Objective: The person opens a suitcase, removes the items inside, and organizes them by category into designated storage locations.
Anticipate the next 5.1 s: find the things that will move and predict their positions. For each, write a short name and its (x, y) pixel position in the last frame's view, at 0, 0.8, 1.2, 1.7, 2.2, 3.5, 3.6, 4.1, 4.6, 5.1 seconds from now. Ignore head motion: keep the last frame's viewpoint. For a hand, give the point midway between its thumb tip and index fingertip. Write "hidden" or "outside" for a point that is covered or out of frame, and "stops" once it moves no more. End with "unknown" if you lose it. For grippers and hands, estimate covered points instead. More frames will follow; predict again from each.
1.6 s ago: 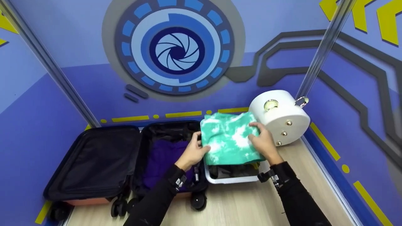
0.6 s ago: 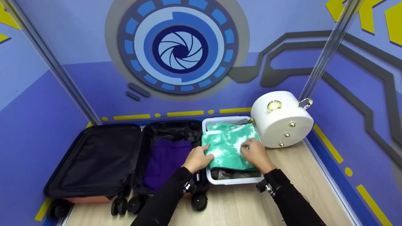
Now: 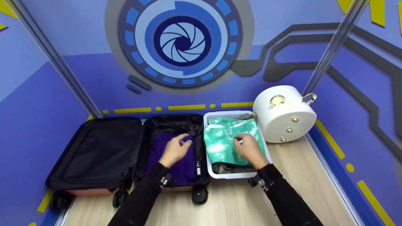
folded purple garment: (176, 163) (171, 161) (174, 159) (174, 158) (173, 158) (198, 136) (205, 135) (234, 133) (238, 140) (238, 140)
left hand: (192, 139) (160, 142) (163, 151) (160, 154) (160, 156) (187, 123) (193, 122) (213, 125) (216, 142) (208, 145)
right hand: (235, 140) (188, 144) (187, 152) (191, 154) (191, 155) (213, 119) (219, 118) (245, 118) (253, 131) (253, 134)

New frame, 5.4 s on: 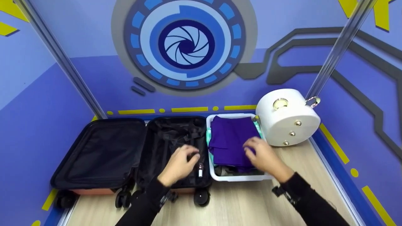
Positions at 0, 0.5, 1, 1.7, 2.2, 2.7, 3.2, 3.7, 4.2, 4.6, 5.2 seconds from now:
white plastic basket: (240, 148) (241, 148) (239, 144) (236, 130) stops
left hand: (201, 155) (187, 179) (191, 189) stops
right hand: (246, 151) (231, 181) (231, 177) (229, 159) (228, 158) (228, 158) (249, 126) (278, 100) (279, 104) (280, 105) (283, 109)

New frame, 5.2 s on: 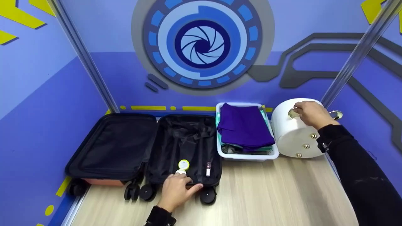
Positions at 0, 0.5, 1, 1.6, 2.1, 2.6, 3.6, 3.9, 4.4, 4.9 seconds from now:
white round cosmetics organizer: (302, 128) (306, 132) (307, 132) (309, 137) (312, 143) (314, 153) (313, 169) (313, 170) (311, 171) (310, 176)
right hand: (296, 113) (299, 114) (305, 114) (307, 120) (309, 125) (313, 134) (314, 141) (306, 142) (304, 144) (298, 145)

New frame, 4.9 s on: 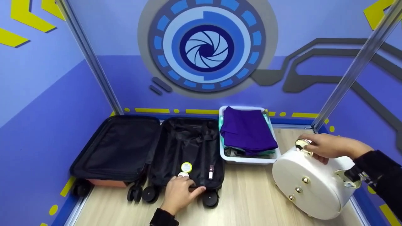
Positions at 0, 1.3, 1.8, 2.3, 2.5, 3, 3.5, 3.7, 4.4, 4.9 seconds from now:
white round cosmetics organizer: (313, 180) (294, 189) (283, 189) (283, 189) (283, 188) (283, 189) (284, 188) (287, 188) stops
right hand: (301, 149) (277, 152) (266, 151) (268, 149) (271, 156) (271, 167) (272, 167) (275, 166) (275, 150) (276, 159)

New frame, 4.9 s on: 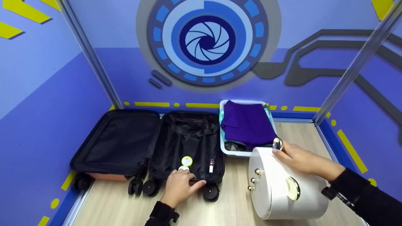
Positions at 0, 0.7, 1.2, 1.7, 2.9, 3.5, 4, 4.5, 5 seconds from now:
white drawer with gold knob: (261, 173) (261, 173) (265, 175) (261, 176) (250, 176) stops
left hand: (202, 182) (247, 178) (260, 174) (253, 174) (235, 174) (218, 160) (198, 160) (194, 159) (192, 164)

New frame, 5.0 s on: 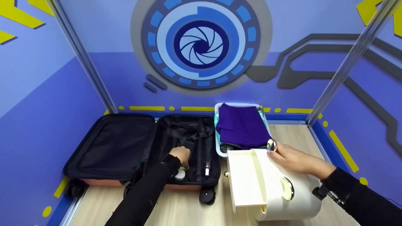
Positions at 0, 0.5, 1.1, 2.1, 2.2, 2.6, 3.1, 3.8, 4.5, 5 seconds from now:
small yellow jar: (183, 166) (184, 165) (202, 149) (250, 170) (251, 172) (251, 178) stops
left hand: (188, 167) (187, 166) (206, 153) (252, 173) (251, 175) (250, 181) (249, 181) (241, 165) (227, 179) (239, 177)

